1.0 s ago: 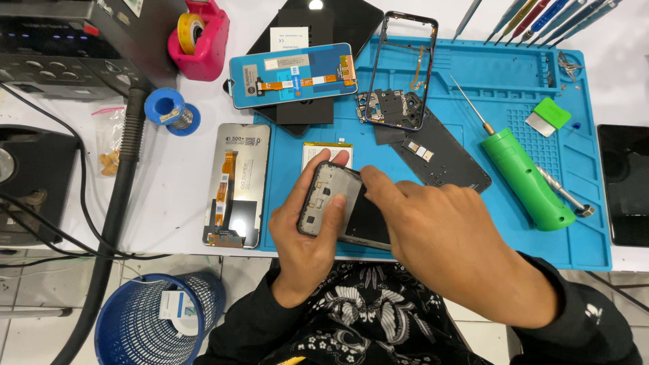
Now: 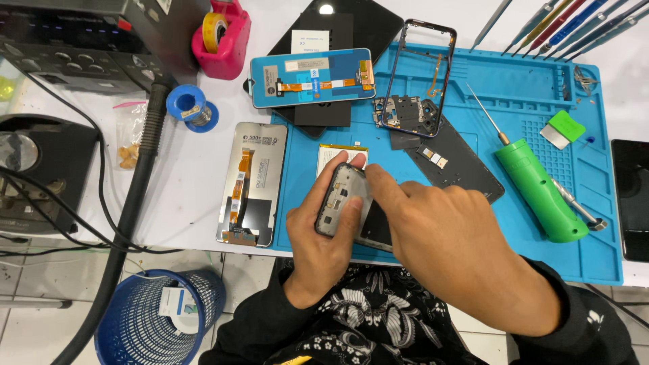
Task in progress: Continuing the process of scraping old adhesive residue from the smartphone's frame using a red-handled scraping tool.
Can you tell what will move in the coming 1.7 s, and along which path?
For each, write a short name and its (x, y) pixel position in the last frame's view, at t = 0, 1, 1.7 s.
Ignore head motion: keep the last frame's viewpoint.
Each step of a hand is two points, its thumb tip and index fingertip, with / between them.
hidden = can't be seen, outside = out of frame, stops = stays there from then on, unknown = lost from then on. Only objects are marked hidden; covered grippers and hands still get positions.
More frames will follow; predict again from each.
gray and black smartphone frame: (355, 207) (358, 207) (381, 211)
right hand: (407, 209)/(377, 170) (377, 197)/(385, 183) (423, 196)/(415, 183)

